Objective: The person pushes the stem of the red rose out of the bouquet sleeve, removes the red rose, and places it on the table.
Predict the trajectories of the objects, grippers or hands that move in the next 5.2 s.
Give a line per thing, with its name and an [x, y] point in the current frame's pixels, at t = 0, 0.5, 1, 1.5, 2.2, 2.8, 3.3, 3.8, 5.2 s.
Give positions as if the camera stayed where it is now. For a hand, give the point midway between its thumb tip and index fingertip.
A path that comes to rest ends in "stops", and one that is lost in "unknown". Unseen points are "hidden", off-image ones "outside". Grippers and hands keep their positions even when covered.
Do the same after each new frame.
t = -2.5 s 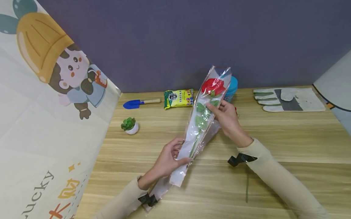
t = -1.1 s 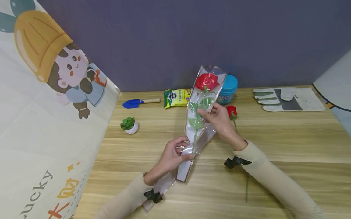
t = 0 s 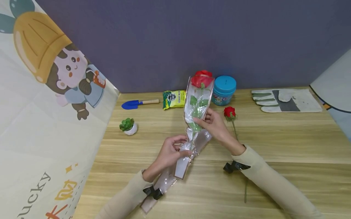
large red rose with leafy stem: [199, 105] [200, 105] [206, 98] [208, 95] [207, 97] [204, 99] [203, 101] [204, 102] [204, 94]
white translucent bouquet sleeve: [194, 126] [196, 127] [199, 121] [200, 118] [199, 120] [198, 125] [198, 126] stops
left hand: [193, 147] [197, 149] [198, 149] [199, 154] [196, 140] [196, 145] [197, 146] [196, 146] [196, 137]
right hand: [197, 114] [200, 114] [204, 105] [206, 101] [206, 103] [204, 106] [204, 106] [204, 106] [199, 116]

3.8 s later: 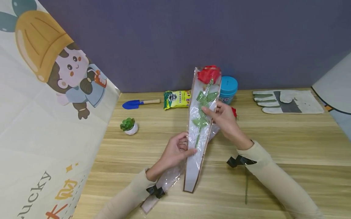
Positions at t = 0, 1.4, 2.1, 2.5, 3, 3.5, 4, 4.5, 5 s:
large red rose with leafy stem: [205, 103] [205, 94] [208, 92] [213, 88] [222, 81] [218, 83] [213, 89] [216, 93] [221, 101]
white translucent bouquet sleeve: [199, 128] [197, 128] [200, 126] [203, 125] [206, 122] [204, 126] [202, 129] [201, 133] [204, 139]
left hand: [197, 147] [197, 137] [198, 134] [200, 136] [201, 138] [200, 128] [198, 130] [196, 135] [199, 141]
right hand: [206, 107] [200, 117] [203, 116] [208, 113] [212, 104] [209, 109] [208, 110] [223, 98] [233, 90]

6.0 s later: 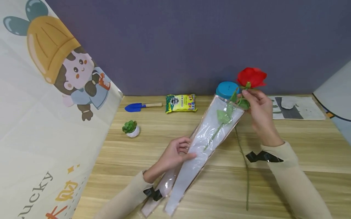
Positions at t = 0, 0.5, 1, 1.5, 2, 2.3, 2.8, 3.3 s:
large red rose with leafy stem: [234, 106] [252, 96] [292, 85] [299, 102] [284, 125] [278, 137] [268, 147] [267, 151]
white translucent bouquet sleeve: [201, 150] [195, 150] [187, 150] [172, 145] [163, 149] [160, 151] [157, 153] [154, 154]
left hand: [197, 151] [191, 153] [184, 151] [171, 142] [163, 143] [160, 145] [155, 146] [153, 147]
right hand: [246, 90] [265, 83] [314, 71] [321, 86] [292, 112] [279, 124] [267, 132] [266, 135]

